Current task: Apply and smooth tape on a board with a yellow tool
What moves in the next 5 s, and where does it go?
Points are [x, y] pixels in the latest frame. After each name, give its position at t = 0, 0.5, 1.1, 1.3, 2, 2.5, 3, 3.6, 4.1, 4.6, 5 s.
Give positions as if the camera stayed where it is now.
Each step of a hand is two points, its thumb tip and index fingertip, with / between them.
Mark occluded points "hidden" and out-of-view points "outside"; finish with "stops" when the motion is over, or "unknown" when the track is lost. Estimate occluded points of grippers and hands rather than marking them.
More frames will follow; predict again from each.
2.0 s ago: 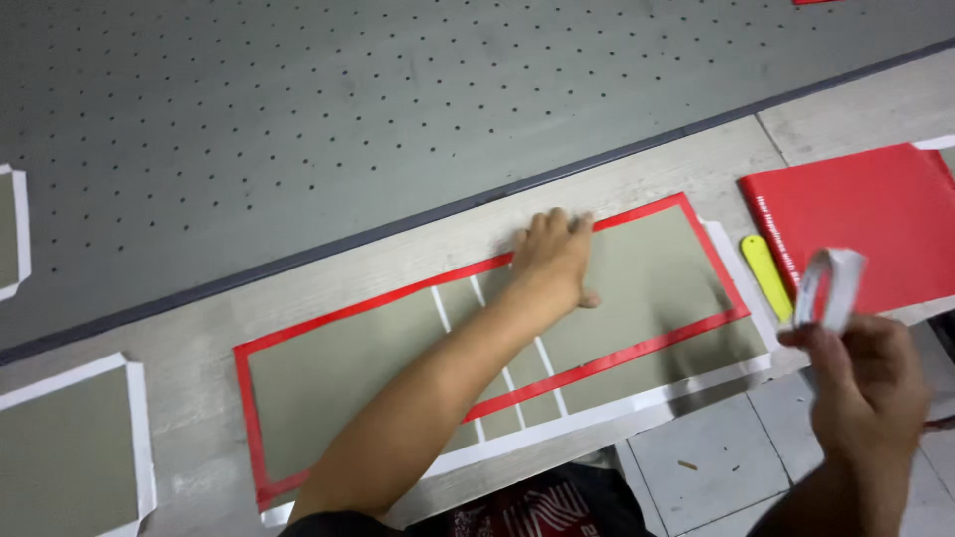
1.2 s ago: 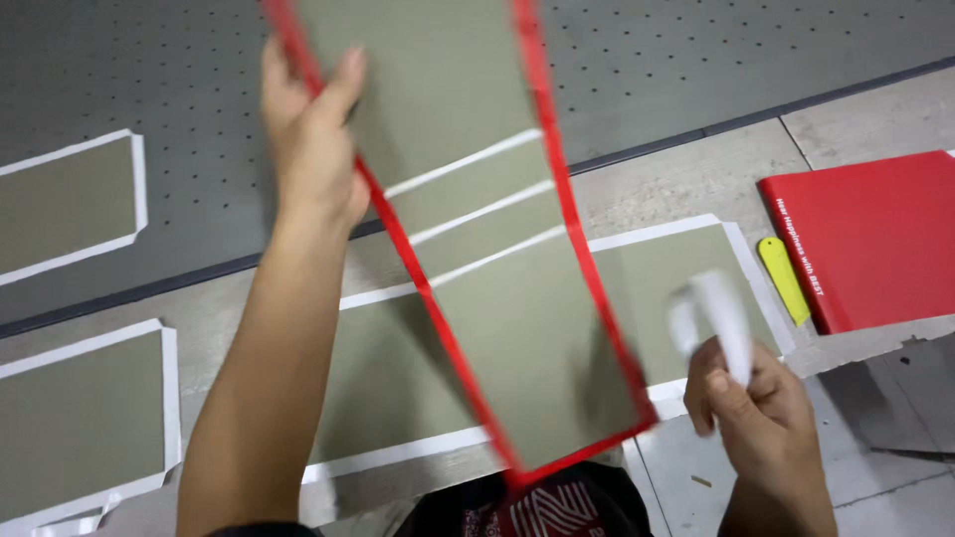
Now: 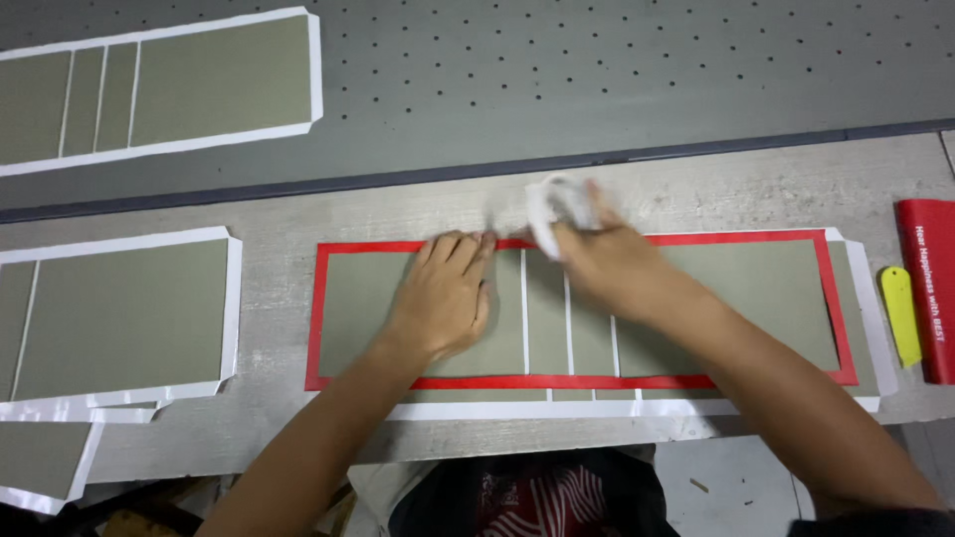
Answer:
grey board with red border: [575, 312] [580, 318] [581, 318] [580, 306] [579, 281] [585, 290] [576, 292] [575, 297] [579, 292] [578, 289] [571, 285]
roll of white tape: [563, 213] [600, 284] [692, 357] [692, 358] [670, 333] [820, 330] [863, 288] [825, 316] [848, 327] [918, 356] [587, 334]
left hand: [483, 288]/[489, 247] [480, 302]/[476, 264] [448, 388]/[459, 390] [457, 384]/[463, 383] [457, 377]/[470, 366] [377, 392]/[388, 363] [364, 402]/[389, 371] [357, 415]/[384, 381] [355, 408]/[374, 400] [357, 443]/[391, 397] [322, 418]/[324, 383]
right hand: [581, 252]/[575, 196] [611, 331]/[589, 297] [665, 392]/[693, 381] [706, 367]/[696, 392] [655, 326]/[657, 347] [780, 352]/[808, 321] [842, 326]/[836, 293] [846, 350]/[803, 315] [822, 314]/[819, 346] [852, 325]/[885, 297] [586, 390]/[560, 364]

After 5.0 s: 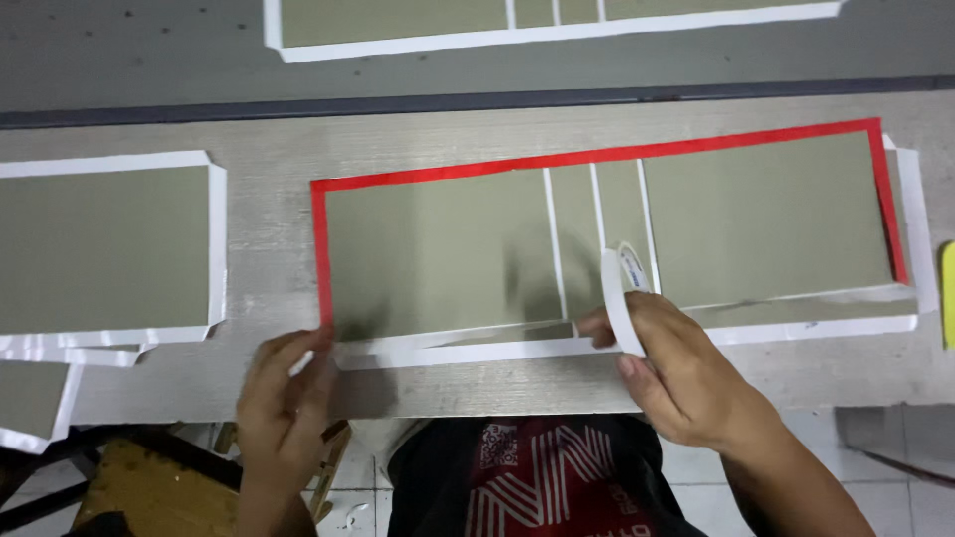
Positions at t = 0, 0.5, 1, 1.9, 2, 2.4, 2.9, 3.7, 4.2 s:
grey board with red border: [609, 239] [585, 246] [597, 240] [609, 241] [609, 240] [603, 241] [604, 239] [612, 234] [621, 234]
roll of white tape: [625, 295] [561, 346] [562, 359] [438, 375] [444, 374] [452, 373] [456, 373] [755, 333] [763, 349]
left hand: [324, 370]/[325, 333] [522, 379]/[509, 371] [333, 323]/[343, 294] [304, 314]/[377, 268] [318, 305]/[376, 268] [325, 308]/[377, 267] [339, 312]/[378, 265] [341, 335]/[373, 256] [346, 333]/[370, 265]
right hand: [622, 358]/[589, 327] [538, 434]/[555, 405] [525, 317]/[521, 310] [363, 320]/[377, 339] [368, 316]/[381, 336] [379, 321]/[389, 338] [383, 318]/[397, 334] [661, 300]/[712, 324] [660, 301]/[712, 324]

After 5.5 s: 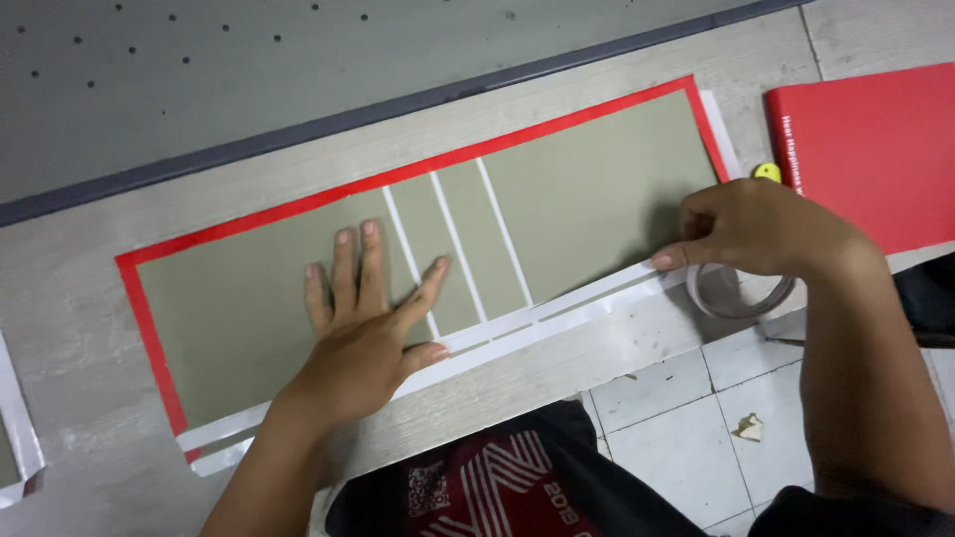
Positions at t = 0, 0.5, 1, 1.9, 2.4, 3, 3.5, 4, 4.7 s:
grey board with red border: [455, 248] [453, 246] [454, 243] [451, 235] [444, 243] [440, 244] [455, 252] [418, 254] [411, 239]
roll of white tape: [740, 277] [738, 282] [728, 291] [809, 259] [797, 262] [885, 296] [865, 244] [795, 149] [795, 149]
left hand: [440, 342]/[447, 257] [442, 347]/[447, 258] [535, 338]/[587, 227] [625, 283]/[630, 204] [731, 228]/[717, 124] [714, 242]/[724, 116] [583, 305]/[584, 237] [474, 323]/[482, 253] [657, 252]/[671, 196]
right hand: [655, 264]/[709, 260] [646, 260]/[693, 257] [644, 268]/[697, 253] [738, 236]/[767, 213] [738, 235]/[747, 216] [846, 263]/[875, 270] [949, 264]/outside [712, 266]/[710, 250] [709, 236]/[700, 233]

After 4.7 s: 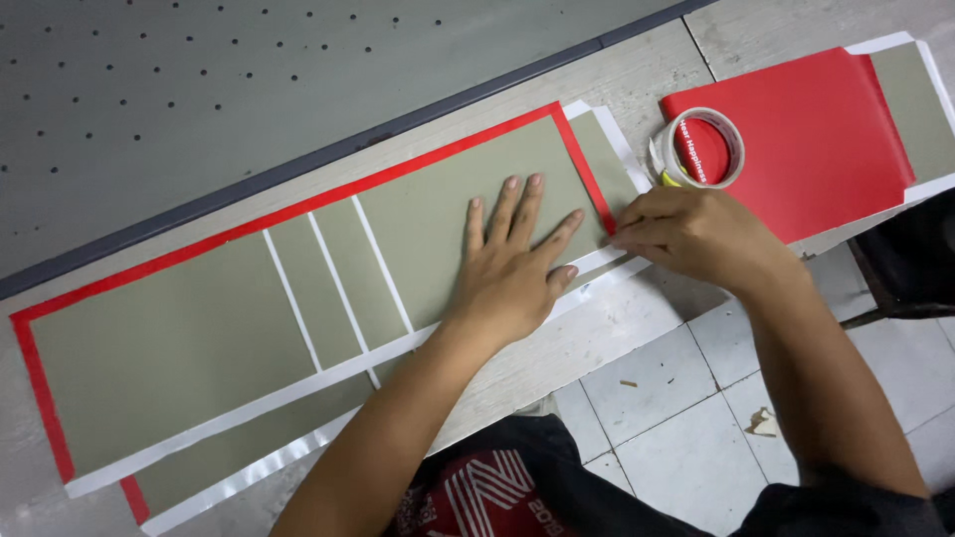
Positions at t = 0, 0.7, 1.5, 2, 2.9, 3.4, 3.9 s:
right hand: [623, 245]/[612, 243] [626, 257]/[651, 261] [626, 253]/[652, 258] [642, 234]/[627, 241] [631, 260]/[650, 268] [641, 246]/[656, 267] [642, 248]/[657, 264]

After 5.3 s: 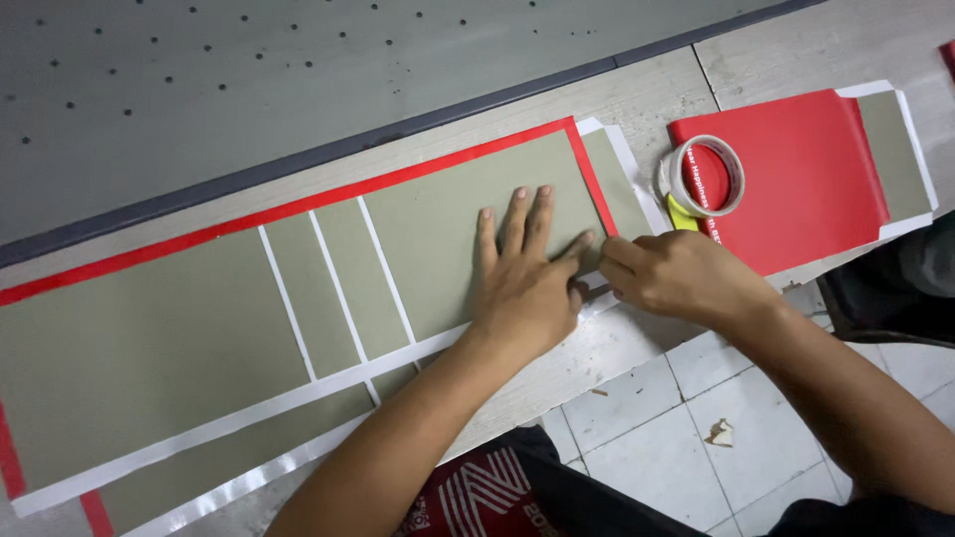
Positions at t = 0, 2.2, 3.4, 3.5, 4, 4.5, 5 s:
grey board with red border: [331, 289] [346, 289] [351, 271] [352, 271] [350, 271] [354, 273] [353, 279]
left hand: [578, 291]/[588, 240] outside [248, 403]/[228, 373] [249, 403]/[216, 347] [254, 397]/[232, 298] [451, 323]/[424, 226] [524, 245]/[547, 206]
right hand: [612, 276]/[636, 280] [453, 356]/[442, 340] [451, 311]/[456, 277] [450, 307]/[441, 261] [447, 306]/[431, 245] [605, 256]/[593, 233] [603, 248]/[600, 218]

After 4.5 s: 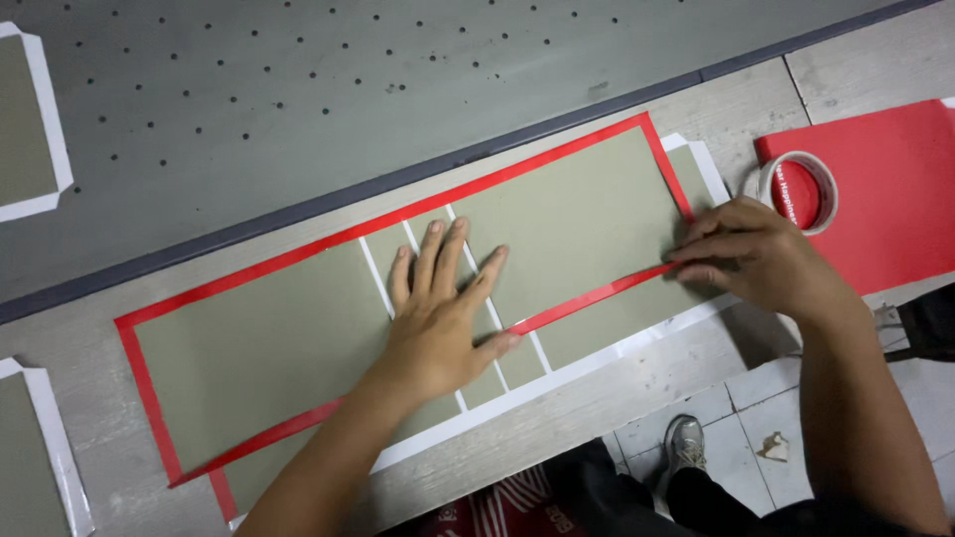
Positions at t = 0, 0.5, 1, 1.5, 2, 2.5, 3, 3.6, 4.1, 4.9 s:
left hand: [524, 341]/[503, 249] [600, 267]/[622, 229] [665, 265]/[683, 215] [655, 270]/[678, 218] [586, 308]/[574, 219] [578, 307]/[579, 239] [525, 359]/[494, 238] [487, 327]/[478, 242] [358, 424]/[317, 322] [250, 494]/[206, 348]
right hand: [681, 280]/[670, 256] [679, 271]/[677, 242] [686, 247]/[698, 238] [686, 244]/[711, 239] [636, 287]/[625, 272] [611, 290]/[619, 270] [613, 266]/[620, 251] [527, 327]/[531, 297] [433, 384]/[425, 346] [398, 381]/[410, 345]

